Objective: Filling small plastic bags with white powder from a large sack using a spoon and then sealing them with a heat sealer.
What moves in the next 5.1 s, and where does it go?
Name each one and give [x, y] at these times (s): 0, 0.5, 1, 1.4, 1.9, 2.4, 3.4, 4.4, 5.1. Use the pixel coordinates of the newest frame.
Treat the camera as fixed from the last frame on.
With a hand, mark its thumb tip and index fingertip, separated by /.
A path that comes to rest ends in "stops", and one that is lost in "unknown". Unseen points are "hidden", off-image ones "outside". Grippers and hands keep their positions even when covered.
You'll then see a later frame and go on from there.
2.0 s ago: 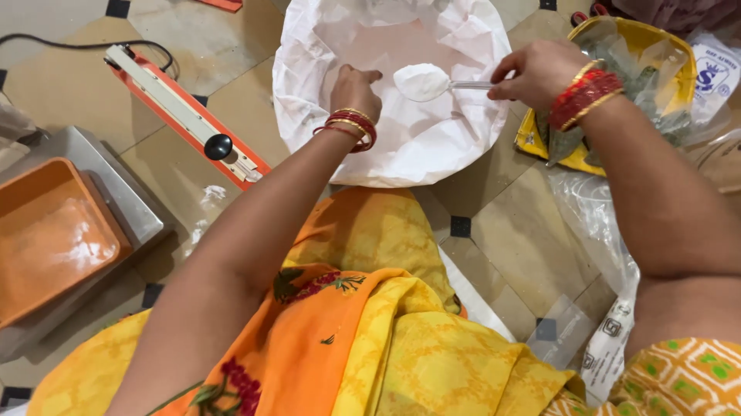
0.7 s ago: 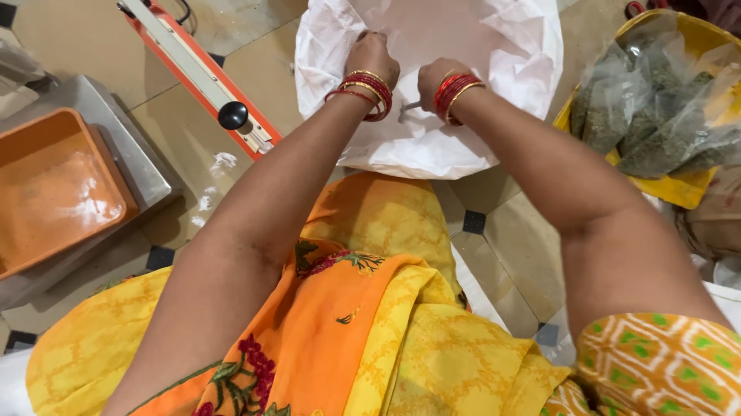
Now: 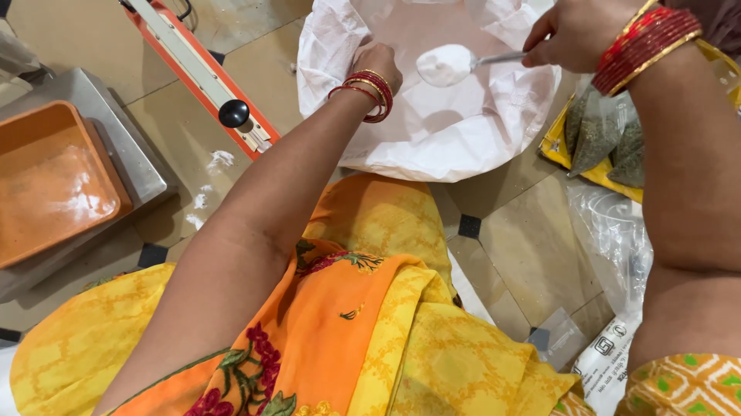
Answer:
long metal spoon: [477, 61] [429, 53] [405, 107] [459, 71] [407, 60] [428, 101] [447, 104] stops
small clear plastic bag: hidden hidden hidden hidden hidden hidden [394, 49] [14, 162] [41, 171]
left hand: [387, 74]/[389, 64] [388, 75]/[392, 66] [375, 65]/[371, 57] [380, 69]/[376, 64] [381, 72]/[378, 67] [384, 47]/[387, 43] [408, 3]/outside [47, 156]/[39, 120] [69, 166]/[64, 142]
right hand: [526, 64]/[530, 49] [460, 52]/[464, 44] [426, 109]/[437, 95] [508, 73]/[510, 61] [450, 55]/[458, 54] [462, 79]/[460, 73] [382, 135]/[388, 118] [301, 213]/[303, 204] [296, 217]/[299, 206]

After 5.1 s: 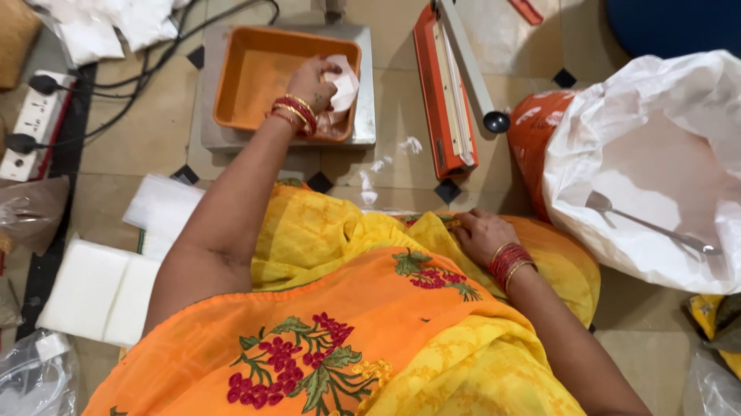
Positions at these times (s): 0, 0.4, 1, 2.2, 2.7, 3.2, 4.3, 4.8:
long metal spoon: [648, 225] [648, 225] [648, 225] [648, 225] [648, 225] [629, 196] [652, 171] [671, 171]
small clear plastic bag: [342, 83] [369, 61] stops
left hand: [330, 87]/[339, 70] [316, 109]/[316, 84] [290, 200]/[266, 179] [408, 264]/[420, 264] [294, 200]/[266, 212] [311, 203]/[282, 215] [298, 189]/[269, 197] [315, 189]/[296, 192]
right hand: [455, 228]/[458, 221] [455, 225]/[456, 217] [405, 240]/[394, 219] [362, 250]/[388, 227] [373, 224]/[366, 206] [642, 205]/[663, 204] [671, 197]/[680, 192] [703, 200]/[709, 197]

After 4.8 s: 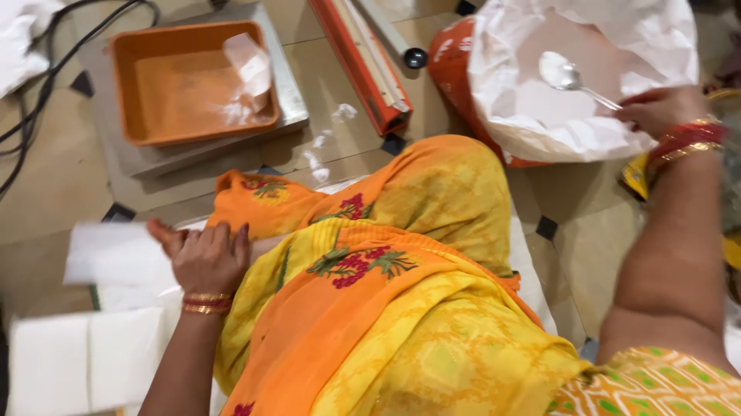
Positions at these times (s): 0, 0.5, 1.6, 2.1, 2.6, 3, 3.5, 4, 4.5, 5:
long metal spoon: [585, 90] hidden [246, 52] [375, 17] [448, 63] [499, 95] [556, 130] stops
small clear plastic bag: [249, 67] [249, 67] [249, 67] [249, 67] [249, 67] [249, 67] [242, 78] [268, 63] [349, 121] [353, 132]
left hand: [244, 225]/[226, 234] [227, 212]/[209, 205] [254, 252]/[227, 250] [242, 220]/[219, 221] [271, 224]/[246, 246] [261, 232]/[236, 251] [263, 91]/[238, 88] [261, 75]/[258, 73] [338, 114]/[335, 112] [343, 124]/[342, 129]

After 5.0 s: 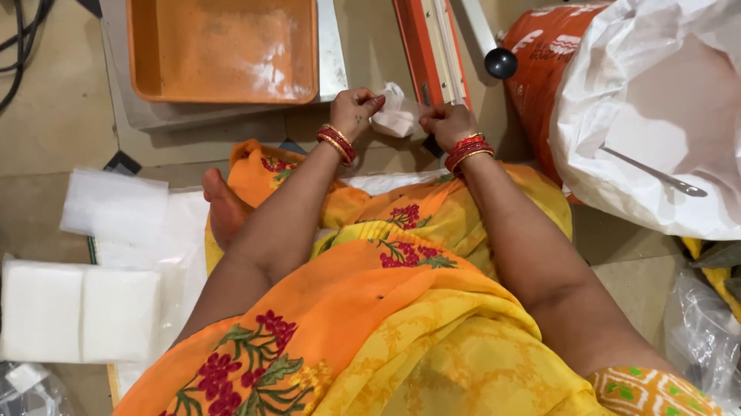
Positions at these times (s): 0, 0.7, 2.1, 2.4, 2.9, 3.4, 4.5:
small clear plastic bag: [393, 112] [394, 87] [382, 74] [382, 67] [384, 70] [386, 70] [388, 109]
orange heat sealer with grey lever: [440, 46] [440, 46] [407, 52] [410, 49] [413, 47] [398, 31] [398, 31]
left hand: [381, 98]/[379, 103] [391, 95]/[379, 102] [394, 88]/[391, 91] [392, 76]/[398, 82] [396, 82]/[397, 85] [396, 87]/[392, 87] [390, 118]/[383, 109]
right hand: [425, 118]/[428, 117] [426, 87]/[430, 90] [449, 68]/[467, 67] [454, 65]/[465, 71] [456, 68]/[461, 77] [490, 42]/[475, 45] [409, 98]/[402, 92]

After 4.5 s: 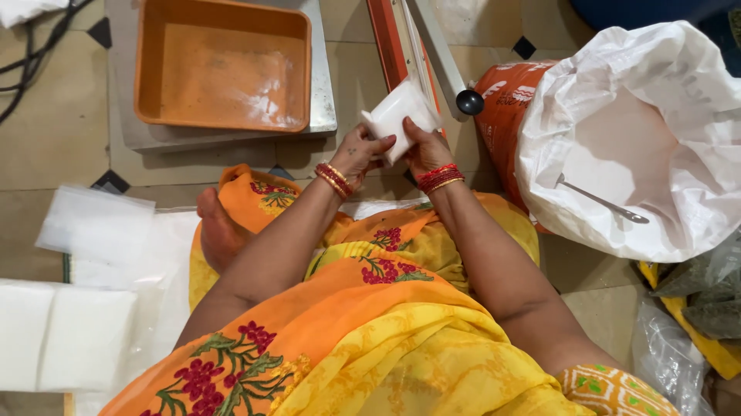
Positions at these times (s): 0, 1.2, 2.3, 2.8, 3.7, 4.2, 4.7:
small clear plastic bag: [402, 118] [378, 159] hidden hidden hidden hidden hidden
small clear plastic bag: hidden hidden hidden hidden [88, 183] [90, 109] [392, 177]
left hand: [392, 135]/[385, 128] [377, 149]/[373, 151] [334, 112]/[345, 127] [268, 153]/[275, 143] [140, 218]/[122, 205] [103, 141]/[97, 148] [370, 173]/[362, 182]
right hand: [410, 118]/[403, 113] [387, 156]/[379, 153] unknown

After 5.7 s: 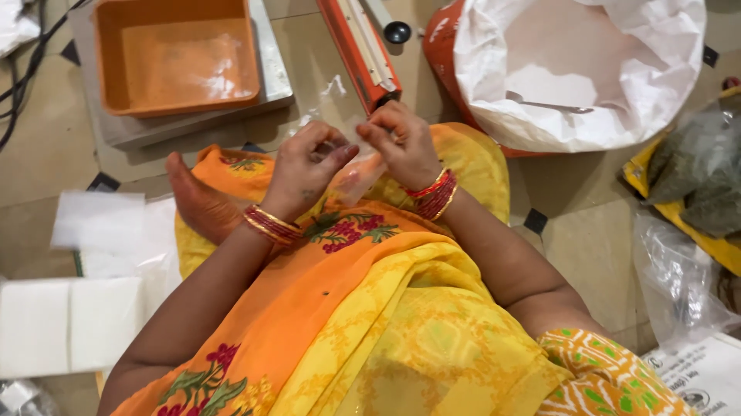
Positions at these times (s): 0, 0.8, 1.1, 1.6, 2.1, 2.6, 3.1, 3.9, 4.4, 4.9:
long metal spoon: [546, 105] [552, 84] [540, 82] [565, 67] [637, 104] [644, 112] [621, 89] [650, 45] [535, 92] [635, 54]
small clear plastic bag: [358, 171] [381, 167] [383, 171] [410, 176] [625, 40] [528, 99] [554, 110] [525, 92] hidden hidden
left hand: [350, 151]/[342, 145] [375, 160]/[358, 150] [372, 161]/[354, 161] [376, 141]/[395, 172] [546, 49]/[562, 32] [518, 86]/[525, 82] [539, 98]/[546, 90] [511, 89]/[515, 84] [505, 75]/[514, 60] [512, 69]/[523, 54]
right hand: [363, 128]/[372, 130] [581, 89]/[583, 90] [560, 90]/[563, 89] [581, 88]/[588, 84] [643, 127]/[656, 120] [680, 146]/[693, 140] [640, 102]/[648, 104] [666, 63]/[660, 73] [554, 99]/[551, 102] [677, 82]/[684, 74]

